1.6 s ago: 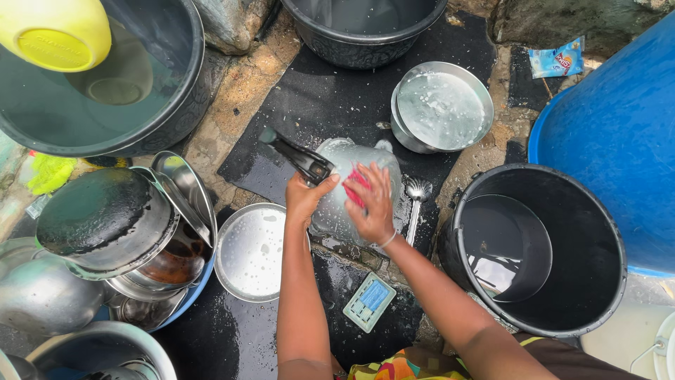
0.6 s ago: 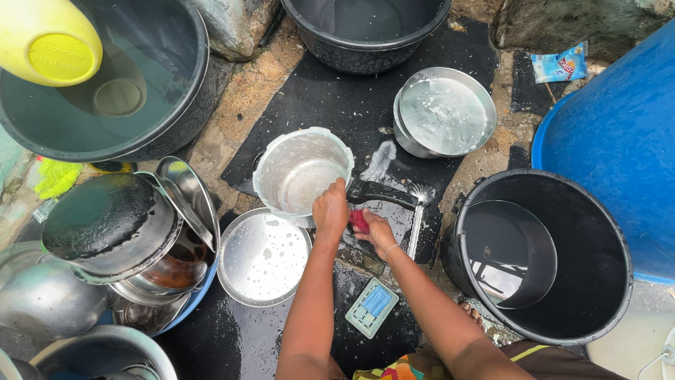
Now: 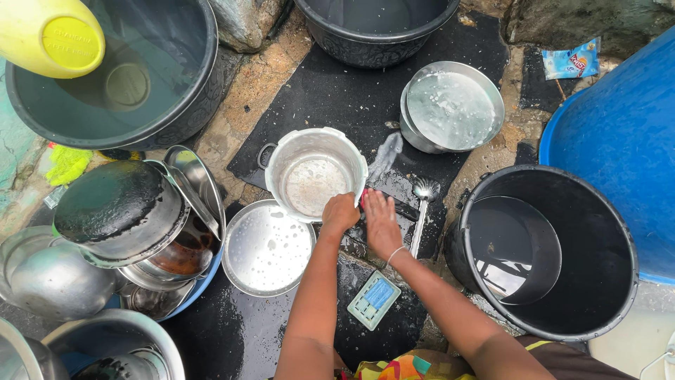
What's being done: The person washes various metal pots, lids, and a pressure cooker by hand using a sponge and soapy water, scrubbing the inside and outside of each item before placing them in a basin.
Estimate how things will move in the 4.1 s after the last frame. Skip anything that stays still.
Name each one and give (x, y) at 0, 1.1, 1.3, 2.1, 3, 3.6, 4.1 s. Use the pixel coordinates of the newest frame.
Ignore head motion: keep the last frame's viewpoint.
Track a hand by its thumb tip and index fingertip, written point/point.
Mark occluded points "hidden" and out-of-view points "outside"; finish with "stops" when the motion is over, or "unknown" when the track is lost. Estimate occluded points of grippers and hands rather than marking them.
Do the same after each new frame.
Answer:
aluminium pressure cooker with black handles: (315, 175) (310, 178) (312, 178) (326, 178) (332, 175) (334, 168) (366, 162)
pink scrubbing sponge: (365, 197) (396, 196) (402, 195) hidden hidden (387, 191) hidden
left hand: (353, 207)/(350, 202) (353, 205)/(351, 198) (356, 206)/(352, 200) (352, 221)/(355, 210) (350, 223)/(358, 211) (343, 221)/(357, 205) (330, 178)/(316, 164)
right hand: (376, 215)/(370, 192) (364, 208)/(365, 179) (384, 213)/(403, 185) (386, 179)/(380, 204) (390, 210)/(384, 230) (392, 178)/(392, 182) (344, 201)/(353, 210)

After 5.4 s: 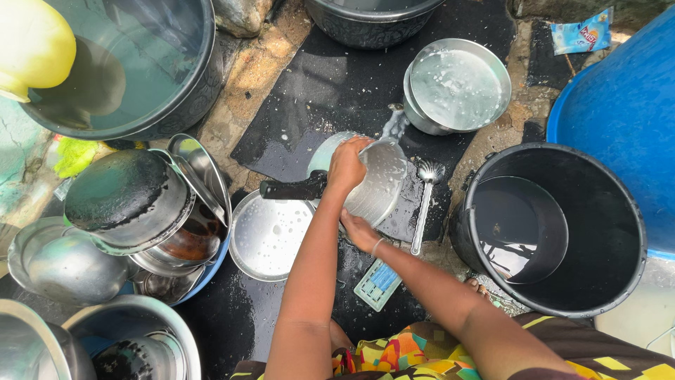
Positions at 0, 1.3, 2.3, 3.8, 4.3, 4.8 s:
pink scrubbing sponge: hidden (371, 215) (343, 231) (393, 183) (375, 204) hidden
left hand: (356, 158)/(372, 140) (356, 160)/(380, 144) stops
right hand: (339, 224)/(342, 209) (389, 232)/(362, 210) (351, 241)/(336, 211) (392, 197)/(378, 175) (372, 210)/(372, 202) (345, 212)/(349, 192)

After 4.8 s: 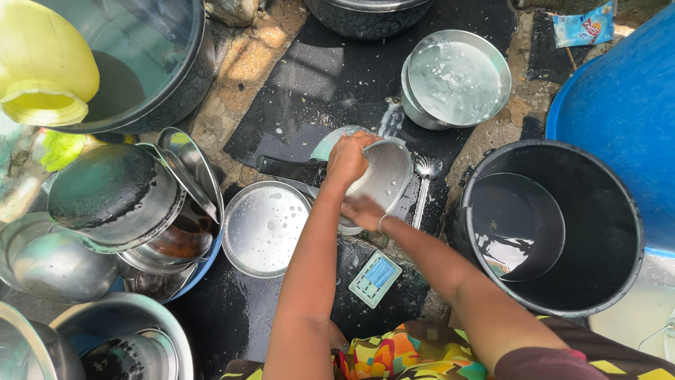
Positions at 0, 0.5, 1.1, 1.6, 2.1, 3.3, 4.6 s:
aluminium pressure cooker with black handles: (363, 177) (366, 176) (365, 174) (361, 176) (366, 178) (353, 179) (342, 183)
left hand: (357, 155)/(383, 141) (363, 156)/(387, 144) (363, 154)/(386, 142) (364, 156)/(384, 143) (361, 154)/(385, 143) (333, 162)/(306, 118) (346, 159)/(365, 144)
right hand: (342, 210)/(347, 189) (328, 211)/(327, 199) (327, 211)/(327, 196) (318, 207)/(316, 199) (324, 206)/(329, 192) (320, 216)/(323, 210) (331, 228)/(330, 207)

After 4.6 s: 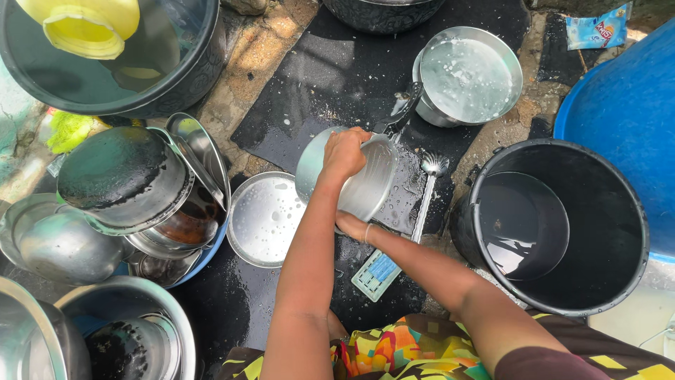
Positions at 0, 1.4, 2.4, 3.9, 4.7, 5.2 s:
pink scrubbing sponge: hidden (378, 166) (371, 209) (374, 163) (360, 197) (349, 209)
right hand: (334, 221)/(333, 201) (391, 192)/(367, 168) (382, 217)/(375, 206) (364, 194)/(373, 163) (348, 207)/(370, 193) (352, 192)/(357, 161)

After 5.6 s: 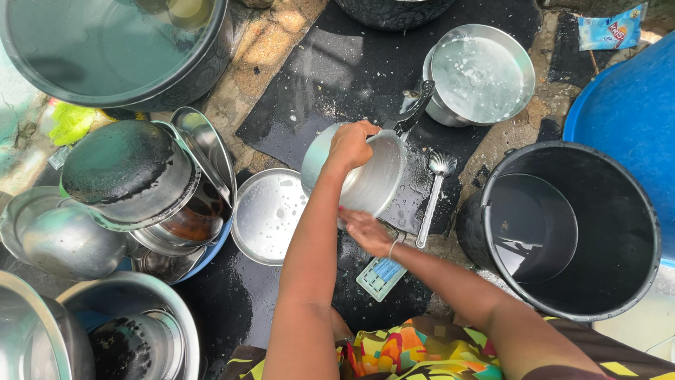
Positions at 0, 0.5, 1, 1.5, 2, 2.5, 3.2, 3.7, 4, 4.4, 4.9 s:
pink scrubbing sponge: (343, 216) (333, 221) (348, 207) (361, 193) (373, 150) (366, 175) (364, 166) (353, 180) (347, 188) (337, 200) (352, 190)
left hand: (362, 146)/(382, 133) (357, 146)/(373, 131) (360, 147)/(380, 133) (363, 144)/(379, 130) (361, 147)/(374, 133) (358, 146)/(376, 130) (335, 144)/(353, 125) (344, 142)/(361, 125) (354, 142)/(371, 125) (347, 140)/(362, 124) (316, 136)/(323, 119)
right hand: (349, 226)/(340, 211) (340, 220)/(330, 210) (338, 219)/(334, 207) (350, 224)/(358, 191) (372, 194)/(372, 157) (365, 208)/(366, 176) (363, 193)/(370, 172) (328, 190)/(324, 211) (363, 188)/(360, 156) (333, 210)/(329, 207) (357, 234)/(343, 210)

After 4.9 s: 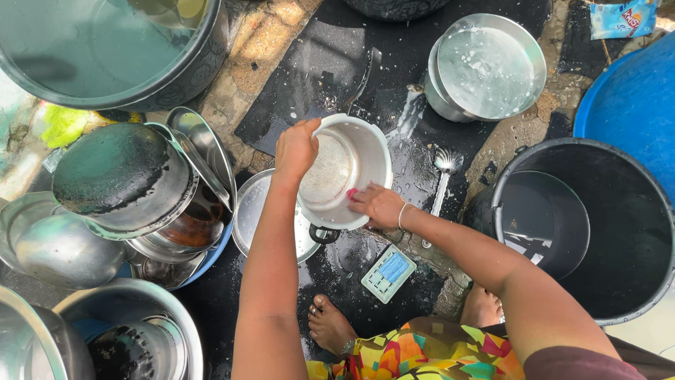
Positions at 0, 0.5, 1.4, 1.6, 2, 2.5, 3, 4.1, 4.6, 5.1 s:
aluminium pressure cooker with black handles: (342, 172) (346, 173) (350, 163) (354, 154) (363, 157) (366, 170) (367, 169) (371, 174) stops
pink scrubbing sponge: (352, 194) (354, 199) (337, 206) (332, 189) (368, 177) (367, 185) (350, 193) (360, 190) (362, 200) (343, 229)
left hand: (314, 140)/(321, 123) (321, 141)/(326, 114) (310, 153)/(278, 114) (329, 148)/(322, 111) (351, 144)/(372, 120) (354, 156)/(377, 134) (362, 159)/(384, 142) (365, 163)/(389, 145) stops
right hand: (358, 239)/(344, 214) (369, 212)/(351, 208) (343, 217)/(334, 207) (324, 190)/(322, 176) (361, 197)/(364, 183) (352, 199)/(357, 196) (348, 197)/(350, 195) (352, 200)/(358, 194) (352, 226)/(353, 206) (339, 245)/(340, 206)

